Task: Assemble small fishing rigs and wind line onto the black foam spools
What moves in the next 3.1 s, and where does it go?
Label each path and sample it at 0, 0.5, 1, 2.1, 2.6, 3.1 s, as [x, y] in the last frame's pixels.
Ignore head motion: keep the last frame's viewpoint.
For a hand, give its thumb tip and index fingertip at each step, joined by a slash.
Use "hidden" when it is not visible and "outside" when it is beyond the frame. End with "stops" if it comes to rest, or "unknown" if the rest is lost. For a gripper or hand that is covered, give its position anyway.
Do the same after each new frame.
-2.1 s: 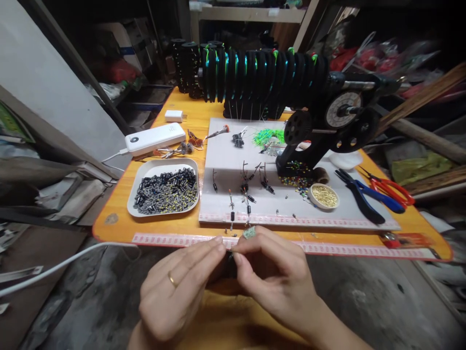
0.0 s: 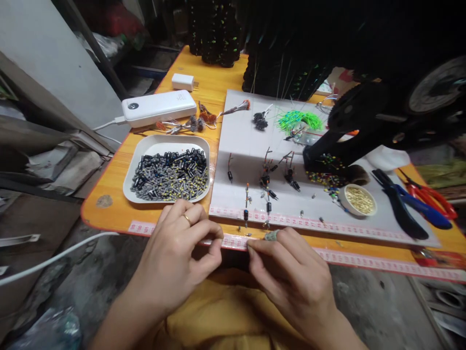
bunch of fishing line rigs with black sinkers: [236, 241] [240, 241] [241, 240] [240, 240] [251, 285] [287, 265]
left hand: [214, 236]/[221, 241] [215, 236]/[220, 241] [216, 233]/[220, 240] [215, 233]/[220, 240] [225, 293]/[238, 310] [309, 279]/[312, 294]
right hand: [256, 251]/[252, 253] [266, 252]/[263, 254] [267, 250]/[264, 254] [264, 251]/[262, 255] [281, 274]/[283, 285] [314, 330]/[305, 338]

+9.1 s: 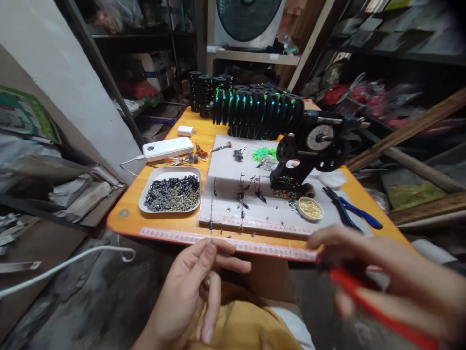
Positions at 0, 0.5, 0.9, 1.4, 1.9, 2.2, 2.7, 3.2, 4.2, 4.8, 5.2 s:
red-handled scissors: [333, 250] [374, 211] stops
bunch of fishing line rigs with black sinkers: [211, 243] [219, 246] [210, 242] [205, 263] [212, 240] [204, 221] [199, 234] [198, 265] [205, 213] [208, 215] [202, 234]
left hand: [215, 242]/[233, 255] [231, 252]/[239, 260] [222, 252]/[230, 245] [208, 273]/[220, 305] [213, 267]/[220, 246] [211, 226]/[219, 229] [203, 231]/[212, 257] [200, 252]/[216, 287] [196, 219]/[212, 200] [209, 212]/[222, 231] [204, 230]/[217, 254]

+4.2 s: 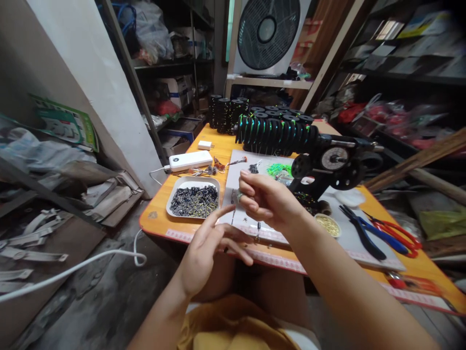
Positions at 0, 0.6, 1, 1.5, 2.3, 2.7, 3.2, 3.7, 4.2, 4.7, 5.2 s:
bunch of fishing line rigs with black sinkers: [233, 219] [235, 221] [230, 236] [226, 252] [224, 268] [225, 256] [233, 204] [233, 228] [235, 247] [224, 233] [235, 201]
left hand: [224, 223]/[236, 208] [236, 218]/[246, 236] [231, 234]/[243, 255] [224, 253]/[237, 280] [223, 268]/[239, 296] [228, 260]/[240, 275] [231, 211]/[234, 207] [234, 228]/[235, 243] [237, 247]/[240, 263] [224, 235]/[227, 232] [211, 245]/[211, 219]
right hand: [239, 171]/[252, 193] [240, 173]/[253, 191] [240, 175]/[253, 195] [239, 176]/[251, 195] [242, 176]/[254, 196] [241, 175]/[254, 195] [236, 173]/[247, 193] [236, 178]/[246, 197] [240, 178]/[252, 198] [247, 173]/[238, 173] [238, 168]/[235, 186]

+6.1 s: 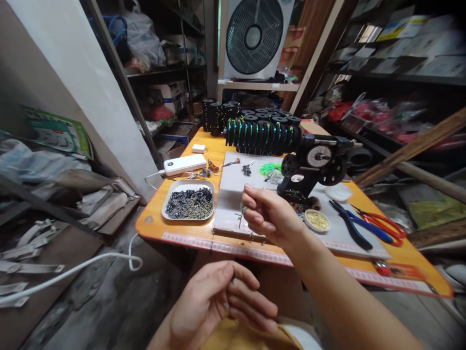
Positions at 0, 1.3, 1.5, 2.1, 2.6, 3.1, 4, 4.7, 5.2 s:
bunch of fishing line rigs with black sinkers: [234, 267] [233, 215] [238, 210] [234, 231] [230, 260] [225, 266] [227, 243] [237, 219] [236, 249]
left hand: [232, 263]/[257, 286] [234, 214]/[243, 210] [239, 212]/[246, 225] [234, 230]/[244, 250] [231, 259]/[242, 280] [222, 267]/[234, 291] [227, 261]/[226, 251] [240, 218]/[241, 231] [239, 250]/[241, 267]
right hand: [244, 185]/[253, 206] [236, 188]/[225, 202] [236, 188]/[224, 201] [241, 180]/[254, 198] stops

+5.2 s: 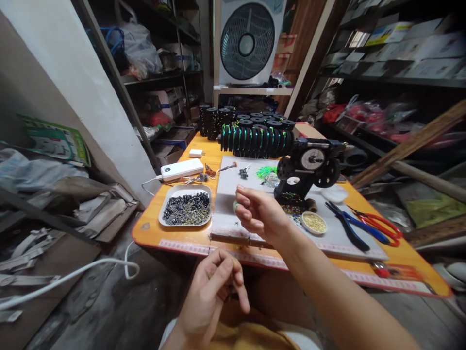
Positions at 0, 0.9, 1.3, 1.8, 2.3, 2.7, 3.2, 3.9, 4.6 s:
bunch of fishing line rigs with black sinkers: [232, 256] [231, 251] [222, 238] [234, 220] [242, 267] [238, 282] [241, 231] [238, 256] [236, 273]
left hand: [235, 256]/[237, 274] [231, 247]/[231, 262] [219, 252]/[222, 241] [235, 233]/[235, 212] [243, 264]/[254, 293] [241, 271]/[253, 300] [238, 231]/[246, 224] [242, 255]/[248, 279] [233, 273]/[244, 298]
right hand: [237, 186]/[247, 204] [237, 185]/[246, 203] [235, 172]/[231, 167] [241, 189]/[241, 211] [248, 195]/[257, 216] stops

